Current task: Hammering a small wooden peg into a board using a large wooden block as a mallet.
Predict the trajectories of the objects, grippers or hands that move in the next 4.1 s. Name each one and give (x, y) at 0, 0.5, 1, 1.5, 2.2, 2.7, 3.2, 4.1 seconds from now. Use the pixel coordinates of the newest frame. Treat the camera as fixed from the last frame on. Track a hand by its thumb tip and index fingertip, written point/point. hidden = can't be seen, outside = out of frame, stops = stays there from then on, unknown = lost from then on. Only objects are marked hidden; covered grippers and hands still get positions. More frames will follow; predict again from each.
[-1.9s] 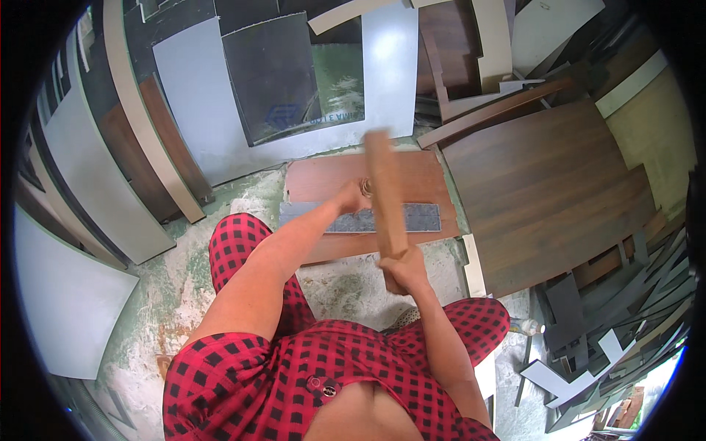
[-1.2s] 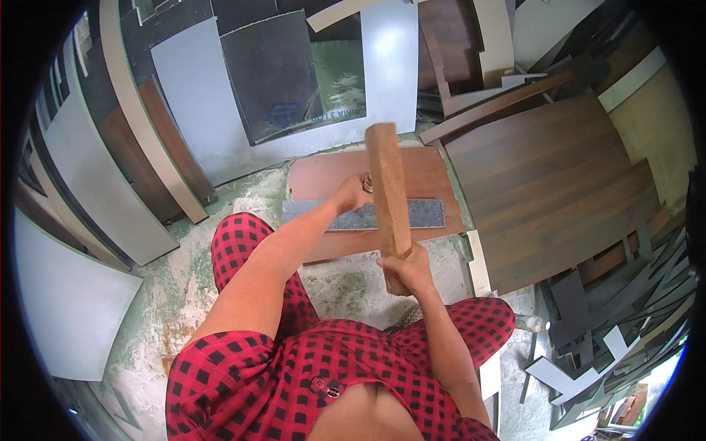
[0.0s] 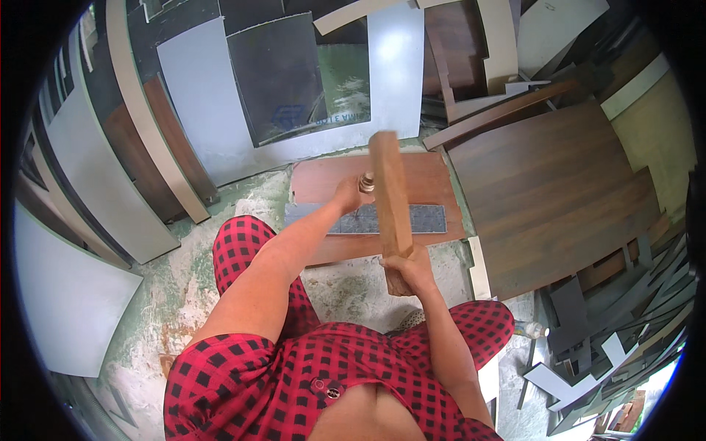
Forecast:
large wooden block: (392, 209) (383, 211) (432, 189) (407, 195) (389, 212) (435, 190) (408, 192) (396, 204)
right hand: (385, 259)/(393, 250) (382, 264)/(390, 253) (397, 249)/(404, 239) (381, 259)/(390, 249) (379, 264)/(388, 254) (393, 248)/(399, 241) (381, 254)/(388, 247) (385, 259)/(394, 248)

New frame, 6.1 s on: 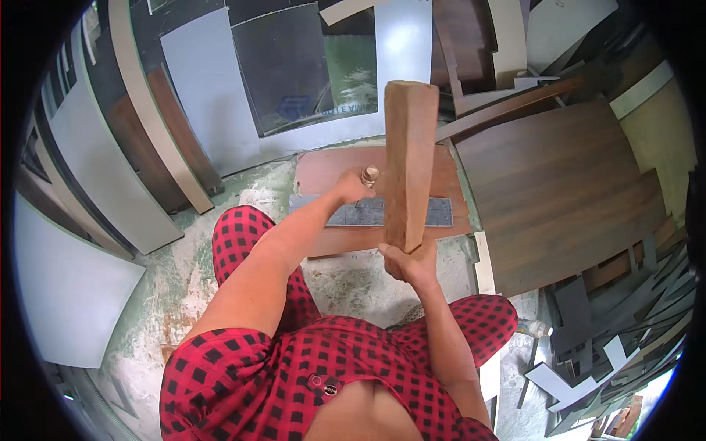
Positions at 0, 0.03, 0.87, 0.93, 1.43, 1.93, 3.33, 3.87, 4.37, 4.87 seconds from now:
large wooden block: (408, 176) (410, 179) (415, 188) (389, 201) (409, 202) (424, 228) (403, 215) (426, 220) (424, 213) (429, 214)
wooden-handled chisel: (368, 180) (367, 180) (377, 179) (367, 180) (373, 192) (330, 209) (315, 202) (423, 239) (438, 263) (455, 221)
left hand: (373, 193)/(373, 180) (373, 193)/(372, 181) (374, 193)/(383, 179) (368, 191)/(376, 178) (385, 204)/(390, 189) (364, 204)/(370, 192) (281, 215)/(290, 191) (311, 211)/(321, 196) (318, 217)/(326, 200) (364, 185)/(363, 174)
right hand: (382, 252)/(388, 245) (383, 249)/(388, 244) (394, 246)/(404, 232) (386, 250)/(394, 240) (396, 252)/(403, 238) (405, 228)/(407, 232) (386, 228)/(383, 232) (408, 232)/(402, 235) (399, 234)/(394, 238) (406, 236)/(400, 237)

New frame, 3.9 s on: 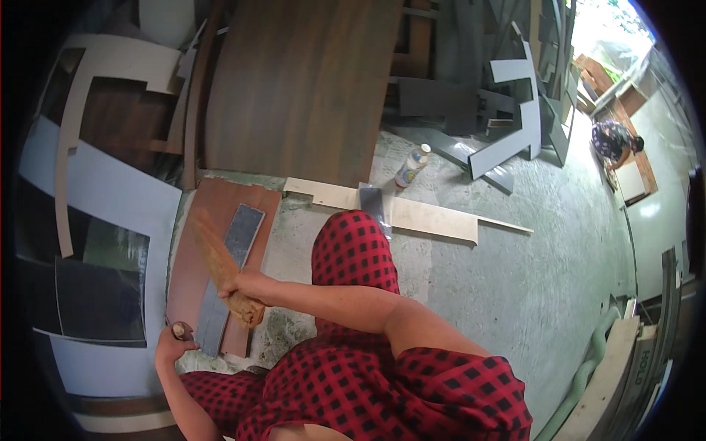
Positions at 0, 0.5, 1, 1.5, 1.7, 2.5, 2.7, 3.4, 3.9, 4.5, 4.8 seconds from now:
large wooden block: (222, 265) (208, 271) (213, 263) (199, 274) (194, 268) (195, 272) (188, 296) (191, 290) (179, 312) (167, 322) (169, 315)
wooden-handled chisel: (183, 333) (201, 333) (164, 313) (164, 325) (167, 321) (173, 354) (209, 339) (223, 369) stops
left hand: (198, 349)/(189, 334) (203, 346)/(193, 332) (188, 296)/(182, 290) (201, 293)/(191, 294) (207, 282)/(195, 278) (200, 301)/(200, 309) (238, 316)/(237, 316) (153, 301)/(171, 284) (135, 306)/(136, 301) (114, 328)/(120, 316) (116, 317)/(120, 310)
right hand: (223, 290)/(229, 291) (214, 307)/(225, 304) (223, 295)/(227, 297) (232, 310)/(232, 298) (236, 310)/(231, 293) (229, 302)/(224, 288) (233, 325)/(229, 311) (232, 323)/(231, 299) (237, 324)/(224, 301) (233, 331)/(204, 299) (233, 327)/(204, 294)

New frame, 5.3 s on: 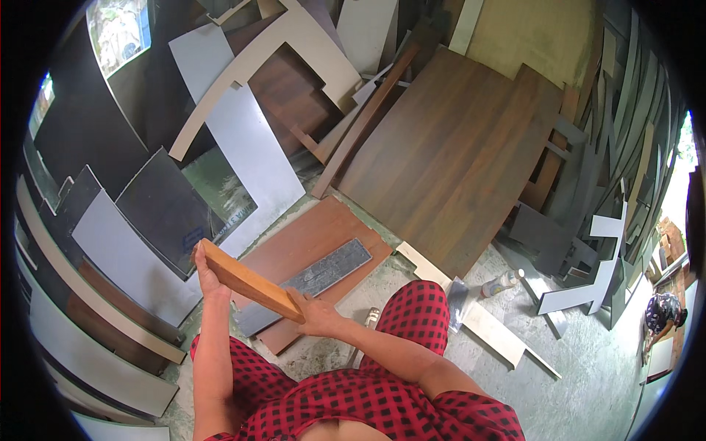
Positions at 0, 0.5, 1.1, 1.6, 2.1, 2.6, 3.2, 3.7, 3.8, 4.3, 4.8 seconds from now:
large wooden block: (250, 283) (246, 284) (244, 285) (228, 296) (198, 309) (178, 315) (176, 317) (181, 315) (180, 315) (186, 315) (206, 302)
left hand: (198, 244)/(208, 243) (181, 257)/(208, 250) (180, 252)/(202, 245) (162, 271)/(179, 257) (124, 307)/(142, 290) (114, 316)/(129, 300) (116, 312)/(131, 300) (119, 307)/(134, 297) (118, 307)/(132, 299) (123, 303)/(140, 291) (135, 294)/(145, 271)
right hand: (299, 330)/(291, 287) (299, 331)/(289, 290) (299, 325)/(280, 293) (287, 331)/(267, 298) (288, 324)/(270, 294) (294, 330)/(280, 298) (300, 328)/(292, 308) (312, 323)/(297, 302) (307, 322)/(295, 301) (307, 322)/(294, 301) (272, 338)/(254, 301)

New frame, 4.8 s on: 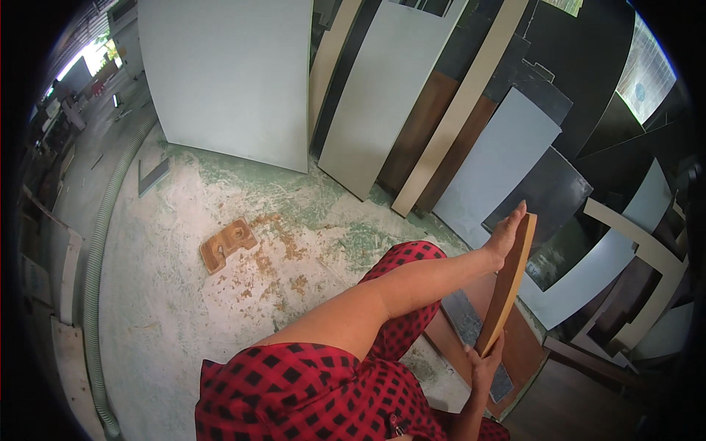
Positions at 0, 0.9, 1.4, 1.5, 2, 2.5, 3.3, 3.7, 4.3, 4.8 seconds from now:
large wooden block: (509, 284) (491, 203) (494, 227) (496, 228) (499, 224) (500, 231) (499, 232) (505, 238) (514, 250) (514, 261)
left hand: (518, 205)/(521, 203) (464, 164)/(480, 169) (475, 164)/(487, 177) (475, 165)/(483, 172) (476, 165)/(490, 173) (486, 171)/(494, 171) (488, 175)/(495, 176) (499, 179)/(504, 189) (519, 197)/(521, 203) (518, 199)/(527, 214)
right hand: (469, 346)/(500, 326) (489, 256)/(508, 228) (495, 330)/(506, 319) (496, 334)/(501, 328) (475, 341)/(478, 340) (485, 339)/(481, 342) (482, 337)/(482, 338) (488, 342)/(482, 343) (494, 342)/(489, 340) (494, 339)/(491, 331)

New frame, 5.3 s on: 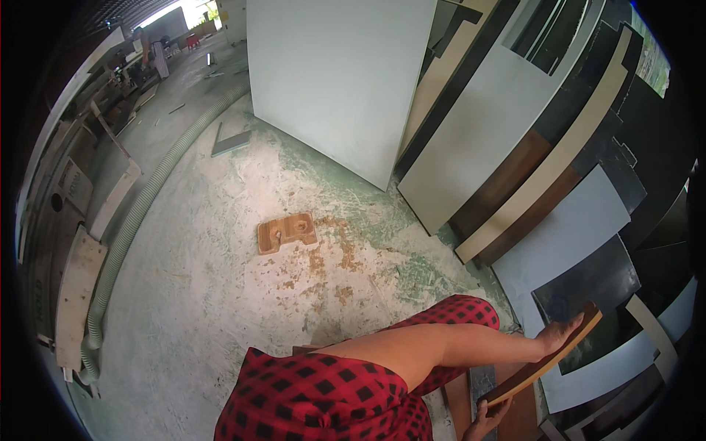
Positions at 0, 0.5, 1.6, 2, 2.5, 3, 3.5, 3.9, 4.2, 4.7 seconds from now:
large wooden block: (546, 361) (546, 379) outside outside (513, 436) (508, 435) (536, 415) (569, 412) (506, 433) outside
left hand: (580, 314)/(573, 340) (583, 341)/(572, 360) outside (520, 396)/(507, 392) (516, 397)/(505, 392) (524, 396)/(515, 394) (519, 395)/(511, 393) (527, 396)/(517, 393) (525, 390)/(515, 388) (437, 437)/(445, 436)
right hand: (483, 399)/(509, 393) (482, 404)/(508, 403) outside outside/(534, 440) (501, 434)/(520, 430) (503, 439)/(516, 432) (533, 417)/(542, 404) (548, 419)/(571, 405) outside/(521, 431) outside

